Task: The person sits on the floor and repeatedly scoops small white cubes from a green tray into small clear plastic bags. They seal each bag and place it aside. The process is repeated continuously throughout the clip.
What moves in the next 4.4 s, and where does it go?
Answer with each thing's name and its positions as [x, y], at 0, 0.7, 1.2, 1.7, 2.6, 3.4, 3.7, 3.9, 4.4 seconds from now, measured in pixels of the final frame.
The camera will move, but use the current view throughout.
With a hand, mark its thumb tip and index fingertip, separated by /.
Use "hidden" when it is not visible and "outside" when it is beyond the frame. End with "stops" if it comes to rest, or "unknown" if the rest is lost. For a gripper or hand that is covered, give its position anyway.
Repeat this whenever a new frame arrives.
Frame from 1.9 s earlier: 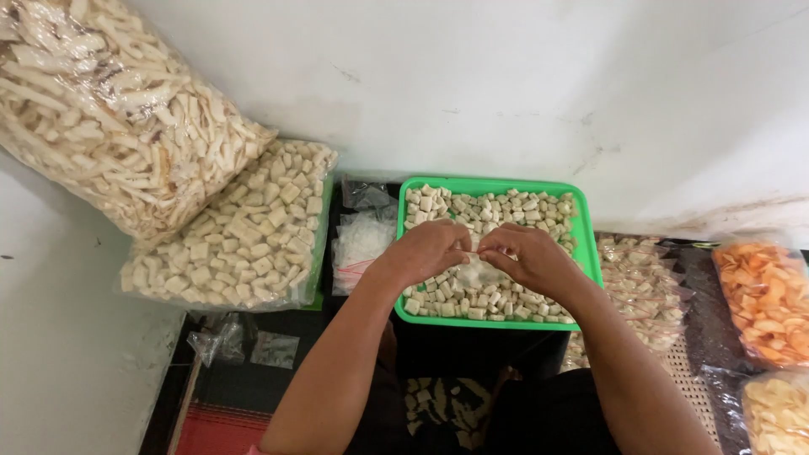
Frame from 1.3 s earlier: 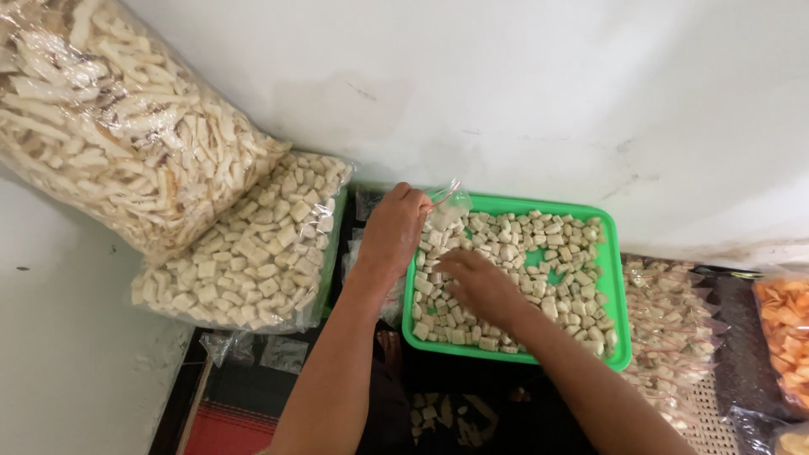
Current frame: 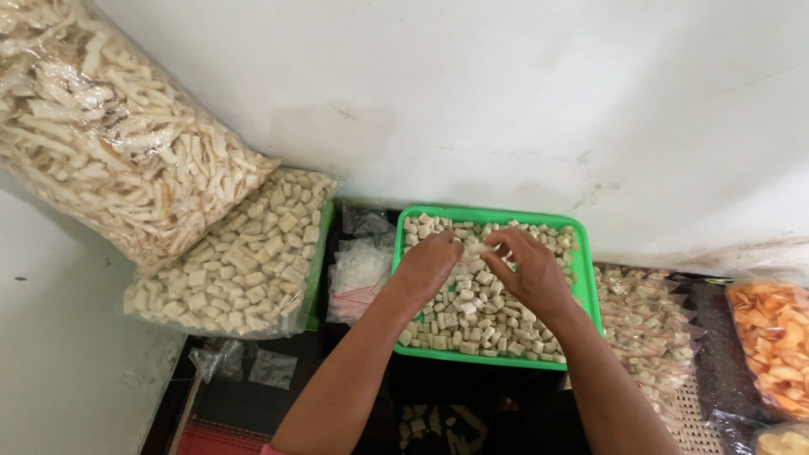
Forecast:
small clear zip bag: [470, 263] [470, 269] [466, 279] [456, 247] [457, 241] [452, 212] [450, 210] [449, 210] [465, 234]
left hand: [445, 260]/[452, 262] [453, 259]/[457, 266] [461, 262]/[459, 269] [440, 246]/[441, 250] [445, 239]/[440, 240] [443, 211]/[436, 212] [440, 206]/[432, 210] [438, 206]/[431, 212] [448, 228]/[449, 232]
right hand: [484, 255]/[485, 243] [477, 262]/[473, 252] [479, 277]/[471, 273] [496, 251]/[492, 240] [471, 295]/[462, 288] [467, 265]/[452, 252] [465, 272]/[452, 257] [465, 270]/[454, 256] [495, 210]/[501, 185]

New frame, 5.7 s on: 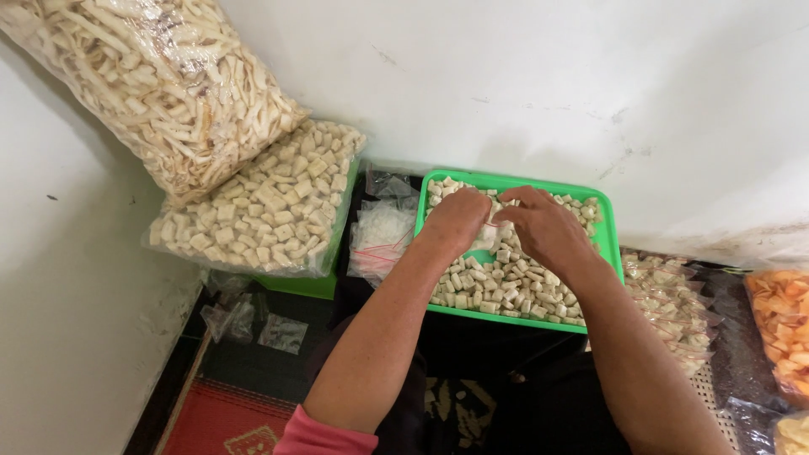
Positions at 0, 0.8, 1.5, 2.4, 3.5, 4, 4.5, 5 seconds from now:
small clear zip bag: [487, 234] [489, 226] [490, 232] [494, 236] [494, 239] [492, 245] [489, 254] [484, 222]
left hand: [481, 224]/[478, 224] [475, 224]/[473, 217] [478, 226]/[473, 220] [481, 220]/[486, 226] [488, 232]/[491, 227] [488, 231]/[489, 227] [484, 228]/[489, 232] [460, 211]/[469, 210]
right hand: [518, 220]/[502, 223] [505, 265]/[498, 256] [535, 218]/[532, 201] [507, 220]/[505, 214] [514, 239]/[512, 231] [509, 248]/[507, 245] [504, 252]/[503, 247] [534, 225]/[526, 218]

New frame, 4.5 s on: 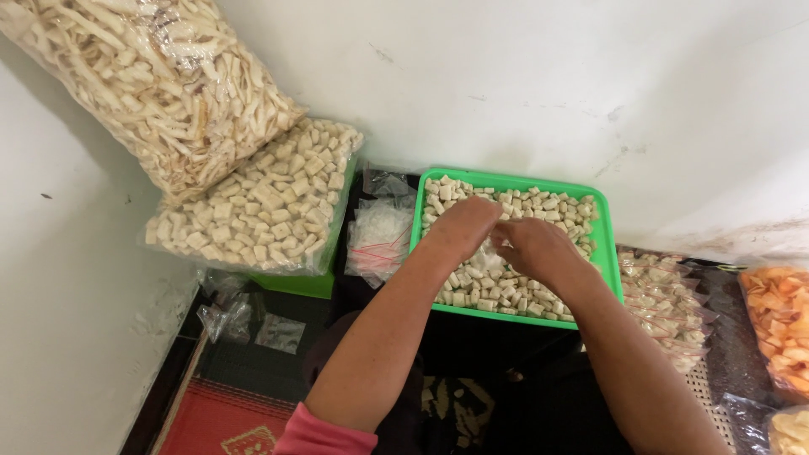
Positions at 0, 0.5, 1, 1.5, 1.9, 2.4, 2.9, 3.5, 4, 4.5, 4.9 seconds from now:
small clear zip bag: [487, 254] [481, 222] [484, 226] [481, 231] [482, 235] [480, 242] [485, 234] stops
left hand: [481, 228]/[486, 232] [457, 211]/[467, 210] [460, 220]/[466, 218] [463, 224]/[464, 223] [464, 225]/[465, 224] [470, 222]/[472, 227] [474, 225]/[473, 224] [472, 225]/[473, 224] [469, 225]/[468, 222] [467, 225]/[470, 224] [472, 220]/[475, 225]
right hand: [501, 252]/[500, 247] [531, 225]/[523, 219] [509, 240]/[511, 237] [503, 244]/[505, 228] [516, 208]/[507, 194] [493, 228]/[493, 225] [502, 233]/[496, 221] [501, 234]/[488, 233] [523, 256]/[515, 244] [521, 253]/[517, 241] [502, 220]/[494, 208]

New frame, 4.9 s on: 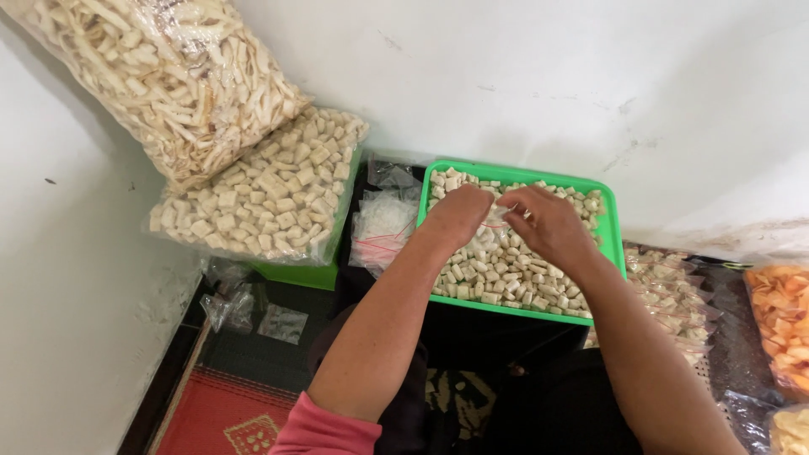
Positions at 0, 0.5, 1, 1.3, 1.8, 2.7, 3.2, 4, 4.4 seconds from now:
right hand: [509, 216]/[501, 204] [506, 221]/[497, 222] [527, 216]/[493, 218] [530, 235]/[515, 232] [517, 251]/[512, 239] [505, 219]/[502, 210] [504, 221]/[501, 214] [506, 227]/[494, 218] [528, 225]/[517, 225]

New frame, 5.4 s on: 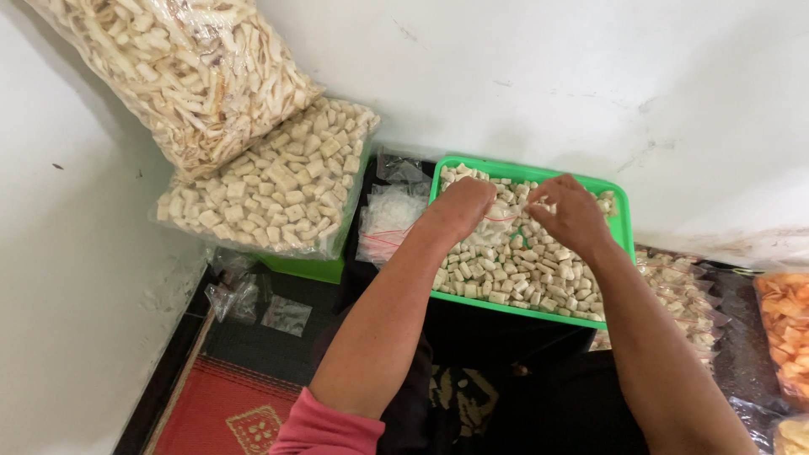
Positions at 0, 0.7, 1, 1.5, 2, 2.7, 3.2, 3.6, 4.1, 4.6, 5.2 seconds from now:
small clear zip bag: [497, 225] [501, 230] [499, 229] [502, 226] [494, 215] [490, 222] [494, 222] [493, 226] [500, 227] [515, 229] [747, 361]
left hand: [480, 218]/[480, 214] [485, 209]/[491, 215] [486, 214]/[489, 217] [486, 218]/[489, 217] [483, 213]/[480, 210] [478, 214]/[479, 211] [484, 209]/[490, 213] [488, 211]/[493, 214] [489, 208]/[492, 210] [504, 217]/[501, 218] [502, 208]/[509, 197]
right hand: [531, 210]/[531, 201] [521, 212]/[514, 208] [529, 217]/[517, 216] [538, 218]/[519, 214] [543, 200]/[525, 197] [516, 225]/[518, 220] [508, 211]/[512, 201] [509, 213]/[516, 208] [513, 222]/[512, 210] [521, 222]/[524, 210] [768, 339]/[762, 346]

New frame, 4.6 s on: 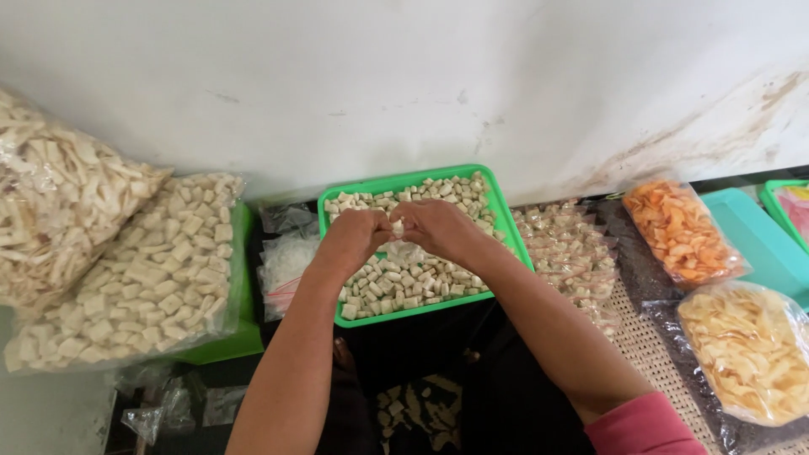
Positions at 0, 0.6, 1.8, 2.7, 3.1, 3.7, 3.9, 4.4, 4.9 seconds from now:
small clear zip bag: [402, 245] [637, 278] [611, 325] hidden hidden hidden hidden hidden hidden
small clear zip bag: hidden hidden [285, 289] [320, 225] [390, 219] [402, 208] [416, 219] [410, 242] [397, 243]
left hand: [389, 238]/[388, 239] [380, 233]/[385, 219] [291, 312]/[277, 281] [304, 225]/[307, 213] [388, 228]/[369, 223] [399, 210]/[388, 203] [414, 213]/[407, 202] [400, 240]/[398, 228] [401, 230]/[387, 230]
right hand: [402, 238]/[401, 226] [643, 255]/[643, 262] [616, 322]/[616, 310] [625, 235]/[620, 227] [407, 228]/[403, 186] [401, 199]/[398, 203] [404, 198]/[396, 200] [417, 226]/[413, 226] [407, 234]/[411, 234]

